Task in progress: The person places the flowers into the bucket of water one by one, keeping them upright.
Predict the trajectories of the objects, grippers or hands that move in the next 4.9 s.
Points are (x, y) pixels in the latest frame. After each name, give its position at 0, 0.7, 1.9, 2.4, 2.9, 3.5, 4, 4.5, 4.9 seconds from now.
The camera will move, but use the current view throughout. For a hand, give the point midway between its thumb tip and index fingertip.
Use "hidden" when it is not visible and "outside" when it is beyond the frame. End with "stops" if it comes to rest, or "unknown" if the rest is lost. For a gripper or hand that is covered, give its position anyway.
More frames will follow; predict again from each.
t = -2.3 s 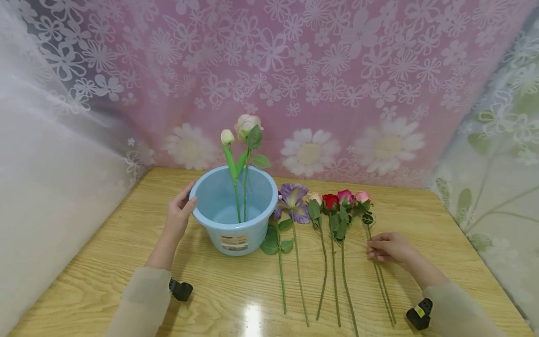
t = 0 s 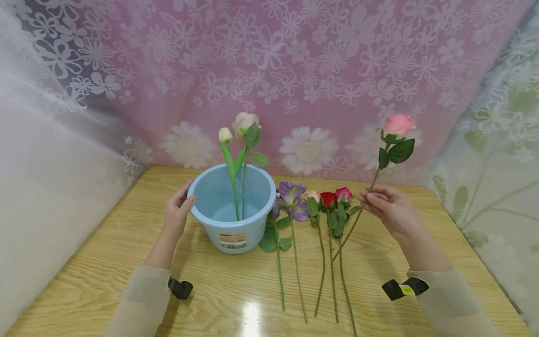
light pink rose: (375, 179) (348, 168) (322, 142) (286, 157) (279, 163) (273, 168) (268, 174) (264, 174) (260, 172)
right hand: (371, 193) (343, 185) (310, 156) (281, 174) (276, 180) (271, 181) (271, 181) (269, 180) (266, 181)

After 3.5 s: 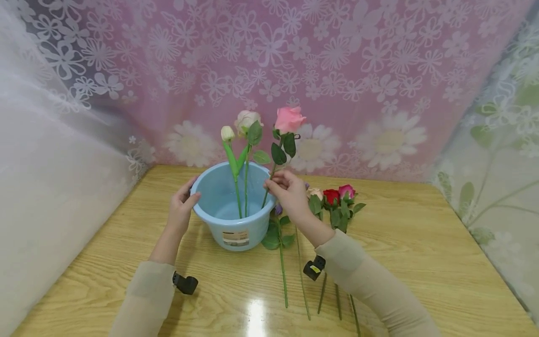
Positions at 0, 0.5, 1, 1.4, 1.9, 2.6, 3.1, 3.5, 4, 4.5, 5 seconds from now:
light pink rose: (275, 166) (270, 172) (266, 172) (262, 171) stops
right hand: (273, 179) (273, 179) (271, 178) (268, 179) (271, 180) (305, 185) (327, 195) (342, 206) (351, 219) (352, 234) (349, 240)

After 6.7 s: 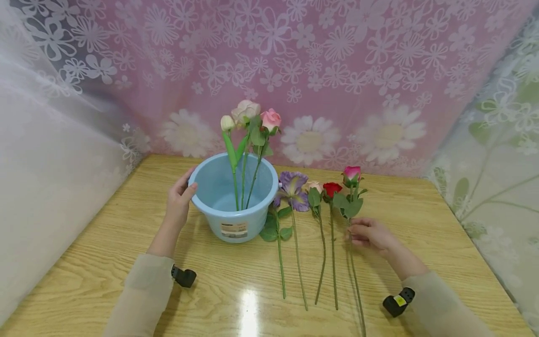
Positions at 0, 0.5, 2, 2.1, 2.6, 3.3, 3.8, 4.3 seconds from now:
long-stemmed magenta rose: (349, 233) (359, 217) (345, 180) (343, 175) (343, 146) (362, 112) (357, 110) (309, 122)
right hand: (355, 225) (363, 212) (348, 181) (347, 176) (341, 150) (363, 111) (356, 110) (309, 125)

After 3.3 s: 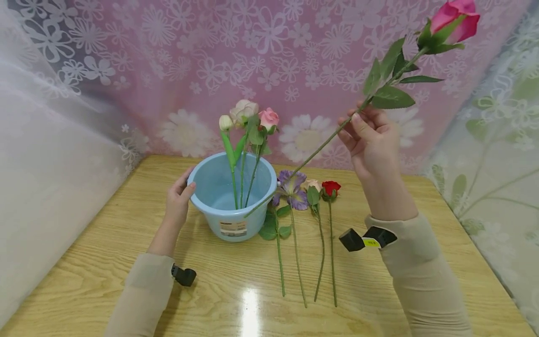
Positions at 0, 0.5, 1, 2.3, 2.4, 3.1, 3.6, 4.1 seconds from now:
long-stemmed magenta rose: (358, 110) (353, 109) (306, 121) (242, 141) (242, 140) (230, 140) (216, 144) (216, 144)
right hand: (359, 109) (353, 108) (306, 123) (245, 150) (244, 151) (238, 157) (250, 160) (274, 163)

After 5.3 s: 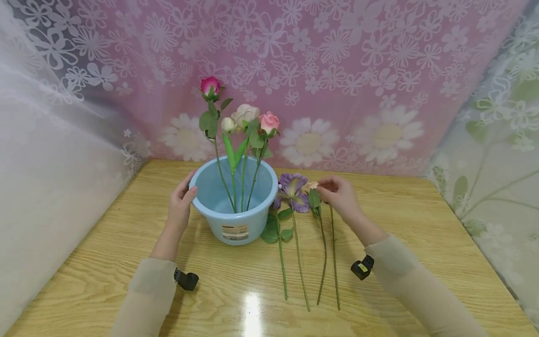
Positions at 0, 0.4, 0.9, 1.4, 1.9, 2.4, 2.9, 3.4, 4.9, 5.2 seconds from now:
red rose: (334, 234) (334, 234) (334, 234) (334, 234) (332, 234) (333, 234) (338, 227) (341, 215) (363, 164) (363, 155)
right hand: (322, 185) (329, 193) (337, 203) (337, 213) (335, 217) (335, 219) (341, 209) (346, 200) (370, 155) (371, 146)

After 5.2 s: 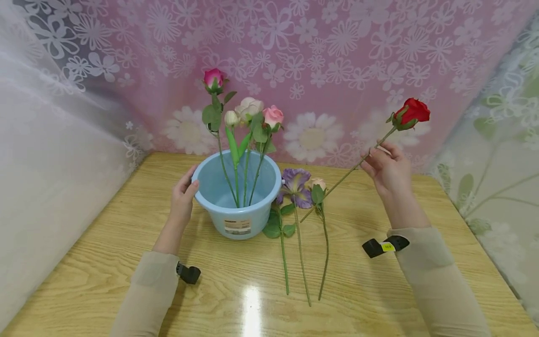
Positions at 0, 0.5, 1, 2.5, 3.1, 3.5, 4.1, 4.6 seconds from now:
red rose: (371, 152) (367, 133) (342, 125) (289, 148) (276, 156) (275, 160) stops
right hand: (378, 143) (374, 126) (352, 117) (295, 143) (281, 152) (279, 156) (279, 160) (281, 157)

